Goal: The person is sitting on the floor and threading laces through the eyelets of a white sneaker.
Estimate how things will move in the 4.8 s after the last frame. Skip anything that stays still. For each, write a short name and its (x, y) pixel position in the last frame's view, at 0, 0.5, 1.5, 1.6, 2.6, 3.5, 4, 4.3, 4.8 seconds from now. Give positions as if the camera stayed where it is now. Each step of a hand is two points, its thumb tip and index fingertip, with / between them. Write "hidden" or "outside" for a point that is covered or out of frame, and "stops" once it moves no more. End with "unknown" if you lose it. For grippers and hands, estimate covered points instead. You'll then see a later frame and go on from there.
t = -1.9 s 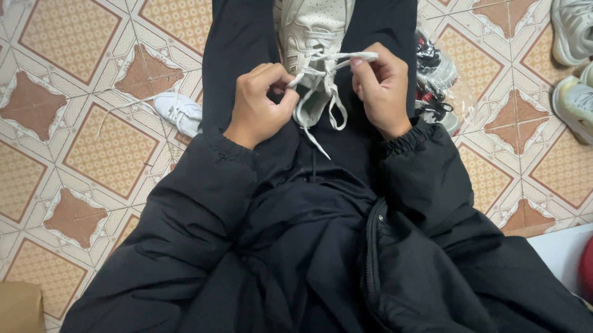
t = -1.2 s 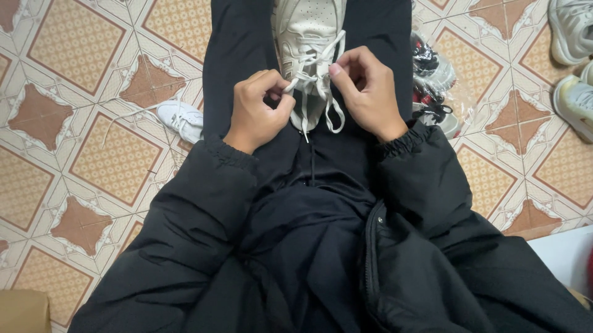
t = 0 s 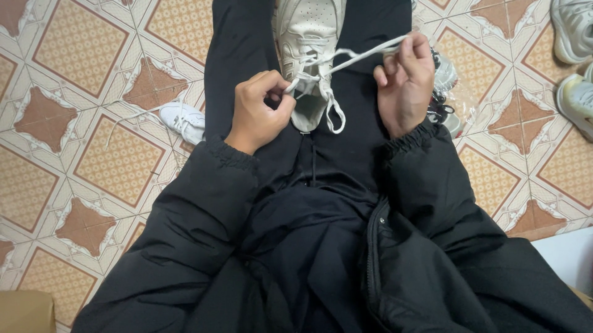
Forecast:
off-white sneaker: (309, 56) (309, 56) (309, 57) (307, 57) (307, 55) (310, 55) (309, 54) (307, 52) (295, 56)
white shoelace: (322, 70) (323, 69) (319, 74) (320, 74) (319, 70) (310, 72) (307, 70) (305, 73) (297, 78)
left hand: (285, 96)/(287, 93) (286, 97)/(287, 95) (285, 97)/(287, 97) (285, 97)/(286, 96) (284, 97)/(285, 95) (302, 91)/(293, 78) (298, 68)/(298, 71) (294, 71)/(298, 75) (299, 77)/(289, 83)
right hand: (408, 41)/(407, 43) (433, 43)/(430, 43) (341, 95)/(347, 84) (344, 89)/(349, 81) (362, 82)/(371, 70) (316, 89)/(334, 97) (316, 85)/(333, 97) (310, 95)/(326, 97) (307, 106)/(319, 90)

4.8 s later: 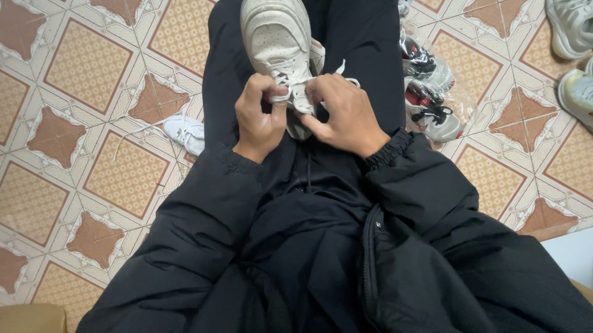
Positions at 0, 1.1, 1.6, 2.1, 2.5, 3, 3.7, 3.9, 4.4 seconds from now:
off-white sneaker: (284, 67) (293, 64) (299, 63) stops
left hand: (288, 86)/(279, 92) (282, 80)/(272, 93) (287, 83)/(286, 93) (271, 75)/(273, 90) (274, 75)/(287, 78) (267, 74)/(280, 94) (262, 73)/(266, 98) (261, 71)/(261, 100) (231, 69)/(253, 85)
right hand: (301, 113)/(311, 97) (299, 96)/(299, 97) (307, 88)/(305, 92) stops

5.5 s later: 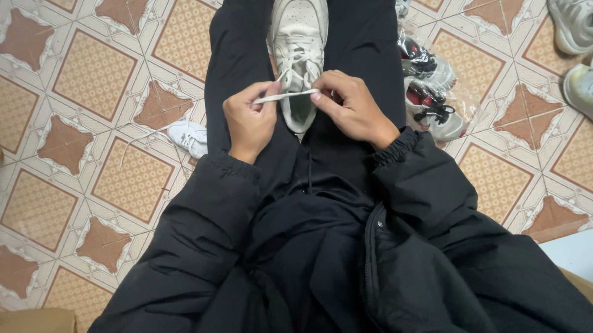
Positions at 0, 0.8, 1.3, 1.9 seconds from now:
left hand: (276, 85)/(282, 89) (236, 84)/(240, 82) (230, 77)/(253, 103) (271, 100)/(268, 101)
right hand: (314, 94)/(314, 100) (318, 88)/(318, 99) (317, 92)/(321, 104) (325, 91)/(328, 100)

